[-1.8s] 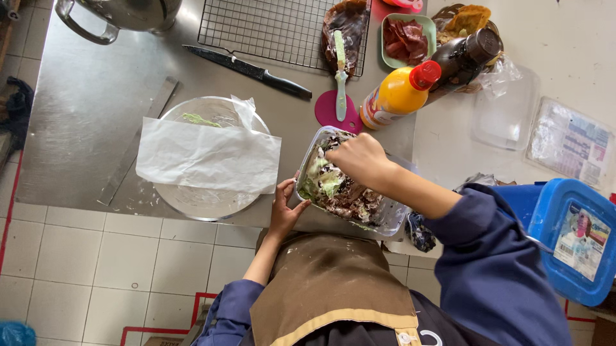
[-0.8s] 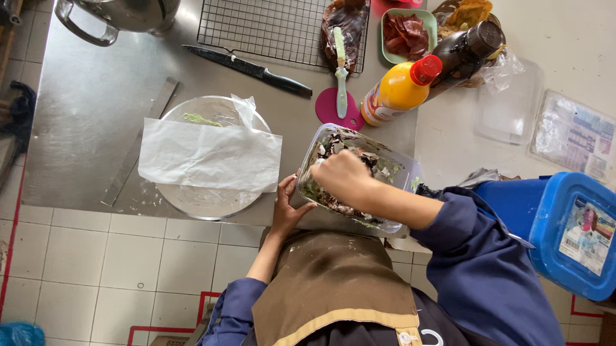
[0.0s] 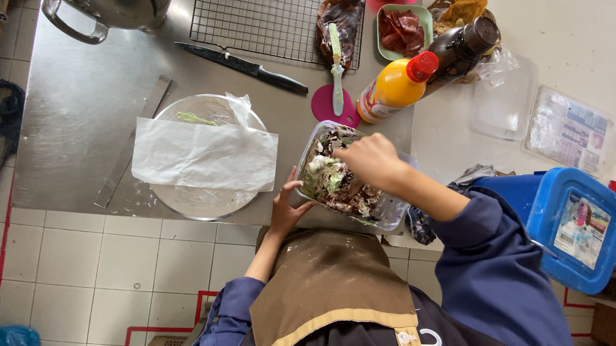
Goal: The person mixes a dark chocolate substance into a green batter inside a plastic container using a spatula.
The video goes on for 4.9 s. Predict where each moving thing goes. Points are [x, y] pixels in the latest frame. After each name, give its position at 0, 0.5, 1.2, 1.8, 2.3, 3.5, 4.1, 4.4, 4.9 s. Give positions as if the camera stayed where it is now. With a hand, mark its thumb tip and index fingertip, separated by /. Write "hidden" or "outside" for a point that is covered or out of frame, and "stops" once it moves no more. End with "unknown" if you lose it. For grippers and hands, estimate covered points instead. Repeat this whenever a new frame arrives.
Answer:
mixing spatula with teal handle: [329, 160] [325, 136] [331, 147] [339, 179] [350, 159] [354, 154] [358, 182] [393, 199] [343, 205]
right hand: [353, 162]/[345, 155] [339, 146]/[341, 147] [353, 154]/[350, 149] [369, 182]/[353, 177] [372, 164]/[364, 162] [367, 169]/[361, 163] [368, 189]/[374, 203] [407, 203]/[402, 195] [351, 207]/[350, 217]

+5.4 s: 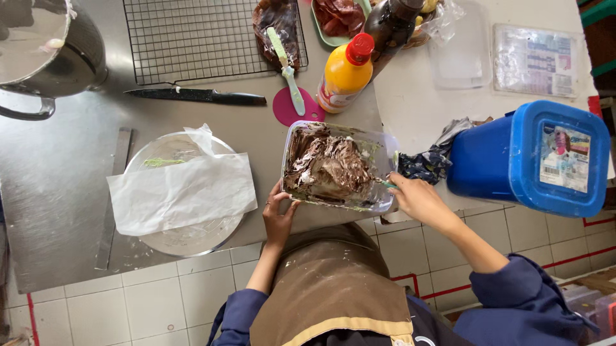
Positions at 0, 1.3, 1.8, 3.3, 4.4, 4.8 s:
mixing spatula with teal handle: [381, 182] [353, 194] [378, 153] [347, 162] [368, 155] [371, 157]
right hand: [391, 189]/[392, 183] [366, 195]/[354, 184] [390, 172]/[380, 161] [364, 163]/[360, 161] [383, 170]/[379, 163] [389, 176]/[384, 165]

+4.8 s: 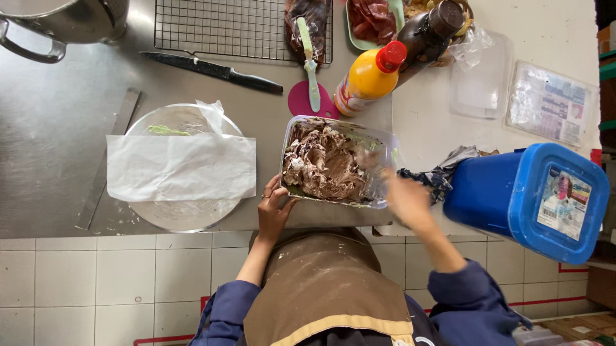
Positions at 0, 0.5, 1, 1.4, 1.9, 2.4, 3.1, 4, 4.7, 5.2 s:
clear plastic container of batter: [338, 162] [341, 161] [341, 163] [340, 162] [338, 165] [344, 182] [337, 186] [328, 197] stops
mixing spatula with teal handle: [375, 165] [359, 198] [349, 206] [356, 181] [363, 165] [373, 171] [367, 169] [356, 148] [351, 183] [358, 159]
left hand: [298, 198]/[286, 191] [298, 197]/[287, 191] [299, 200]/[289, 192] [303, 197]/[287, 191] [298, 192]/[272, 180] [290, 182]/[277, 163] [282, 158]/[269, 144] [281, 155]/[276, 133] stops
right hand: [389, 187]/[386, 176] [376, 208]/[367, 196] [361, 208]/[357, 202] [368, 184]/[368, 188] [383, 182]/[376, 172] [397, 185]/[392, 178] [379, 194]/[378, 183] [373, 152]/[369, 144] [382, 182]/[371, 177] [385, 168]/[382, 164]

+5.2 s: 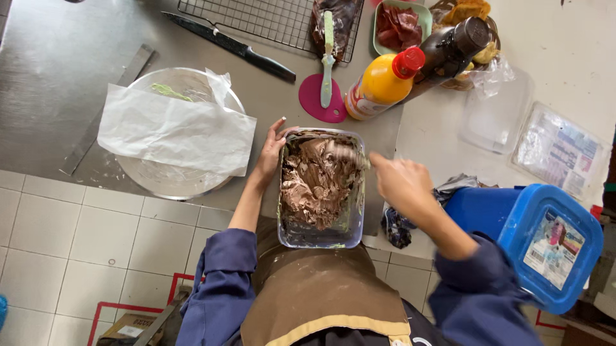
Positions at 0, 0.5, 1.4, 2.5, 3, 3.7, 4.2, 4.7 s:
mixing spatula with teal handle: [357, 160] [345, 179] [302, 155] [329, 168] [336, 136] [323, 128] [330, 128] [362, 146]
right hand: [382, 174]/[379, 170] [360, 191]/[359, 191] [318, 158]/[314, 154] [340, 173]/[342, 184] [350, 143]/[346, 138] [340, 133]/[337, 130] [345, 121]/[349, 120] [372, 150]/[371, 141]

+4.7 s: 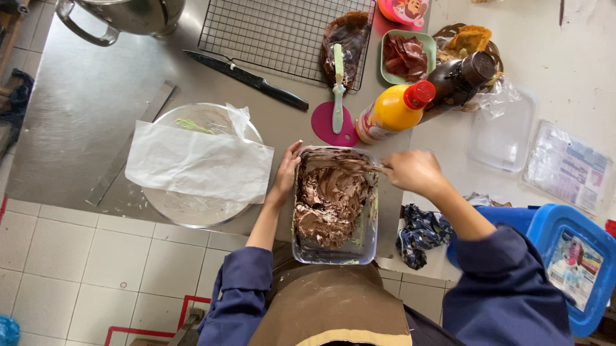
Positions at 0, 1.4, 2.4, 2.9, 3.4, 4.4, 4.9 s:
mixing spatula with teal handle: [373, 168] [364, 192] [360, 183] [355, 209] [374, 220] [369, 245] [349, 229]
right hand: [383, 172]/[382, 163] [380, 194]/[376, 192] [378, 197]/[365, 187] [380, 216]/[362, 200] [399, 223]/[392, 217] [382, 243]/[381, 243] [361, 234]/[356, 240]

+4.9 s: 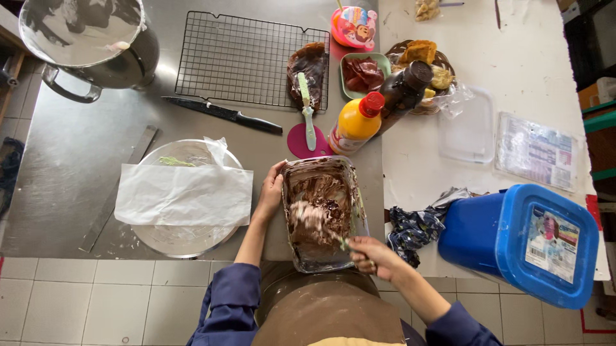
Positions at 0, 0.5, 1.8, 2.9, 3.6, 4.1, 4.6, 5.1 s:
mixing spatula with teal handle: [338, 238] [343, 213] [336, 223] [350, 214] [320, 189] [352, 171] [310, 182] [320, 207]
left hand: [280, 174]/[285, 161] [283, 244]/[279, 241] [278, 215]/[273, 210] [282, 205]/[281, 202] [285, 197]/[284, 194] [271, 211]/[255, 199] [265, 212]/[255, 202] [266, 205]/[259, 196]
right hand: [349, 242]/[346, 248] [354, 220]/[360, 219] [358, 238]/[342, 222] [364, 218]/[357, 215] [338, 197]/[331, 197] [360, 172]/[358, 168] [327, 183]/[319, 178] [342, 208]/[333, 201]

